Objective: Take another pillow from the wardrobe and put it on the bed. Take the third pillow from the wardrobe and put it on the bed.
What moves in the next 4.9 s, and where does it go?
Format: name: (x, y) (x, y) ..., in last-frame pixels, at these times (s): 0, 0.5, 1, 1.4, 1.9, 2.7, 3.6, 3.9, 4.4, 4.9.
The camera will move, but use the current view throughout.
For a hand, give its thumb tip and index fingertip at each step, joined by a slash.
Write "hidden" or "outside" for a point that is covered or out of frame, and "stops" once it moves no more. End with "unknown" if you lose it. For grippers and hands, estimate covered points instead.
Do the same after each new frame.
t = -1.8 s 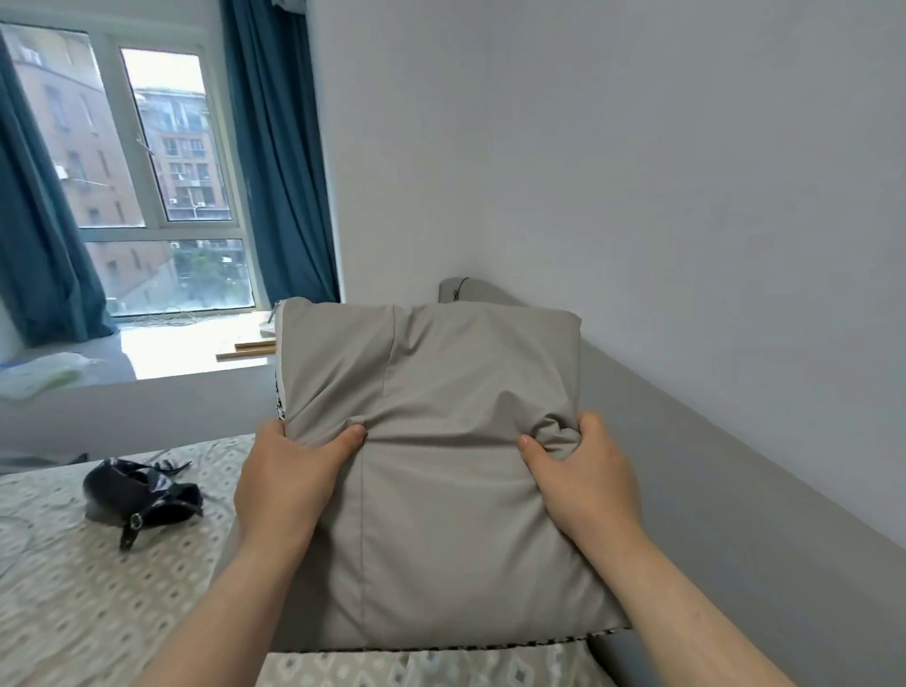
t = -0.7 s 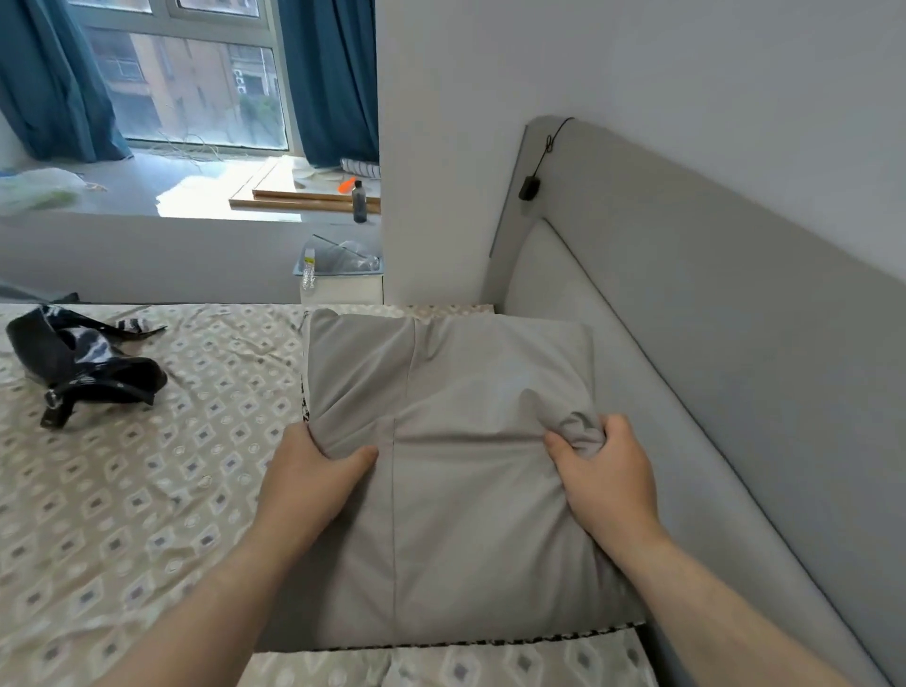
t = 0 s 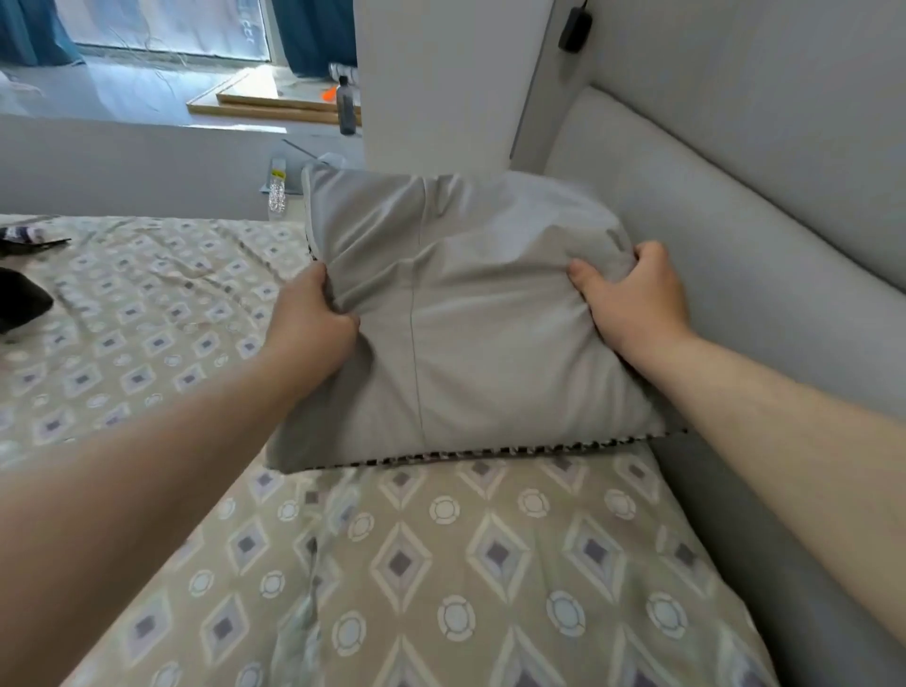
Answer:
gray pillow with houndstooth trim: (470, 319) (454, 395) (449, 335) (442, 349) (443, 360) (434, 335) (434, 335) (434, 335) hidden hidden
left hand: (348, 315)/(352, 295) (364, 421)/(332, 408) (358, 346)/(349, 317) (365, 416)/(372, 372) (384, 420)/(400, 386) (294, 374)/(282, 303) unknown
right hand: (572, 258)/(619, 257) (551, 383)/(576, 381) (532, 332)/(566, 304) (519, 419)/(519, 375) (503, 450)/(514, 383) (581, 351)/(586, 284) unknown

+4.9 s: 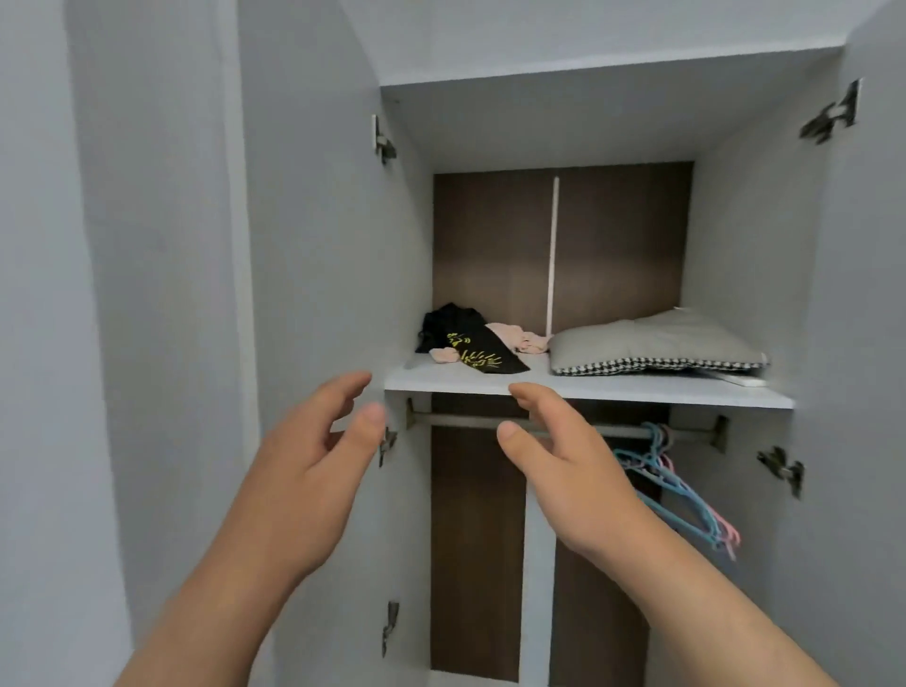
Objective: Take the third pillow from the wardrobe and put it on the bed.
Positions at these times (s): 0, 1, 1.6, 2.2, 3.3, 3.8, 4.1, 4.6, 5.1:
gray pillow with houndstooth trim: (655, 344) (655, 344) (625, 349) (628, 351) (546, 400) (301, 576) hidden hidden hidden
left hand: (385, 394)/(371, 355) (623, 310)/(606, 312) (595, 319)/(576, 330) (589, 331)/(571, 328) (480, 343)/(431, 337) unknown
right hand: (501, 418)/(504, 367) (708, 338)/(724, 323) (672, 313)/(697, 324) (671, 330)/(693, 330) (615, 349)/(635, 343) (466, 416)/(509, 398) unknown

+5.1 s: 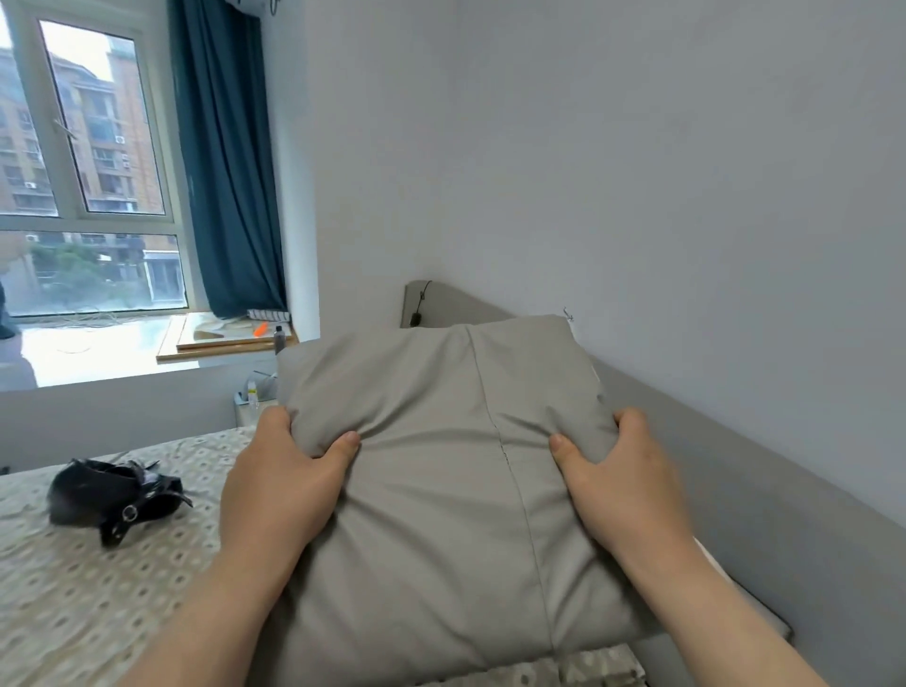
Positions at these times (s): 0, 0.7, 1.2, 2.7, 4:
gray pillow with houndstooth trim: (453, 493) (463, 396) (473, 385) (406, 453) (403, 439)
left hand: (353, 427)/(304, 427) (411, 362)/(384, 366) (427, 357)/(405, 360) (381, 452)/(364, 462) (399, 454)/(391, 440)
right hand: (554, 430)/(602, 427) (512, 361)/(535, 364) (513, 358)/(531, 363) (439, 451)/(457, 452) (419, 446)/(421, 431)

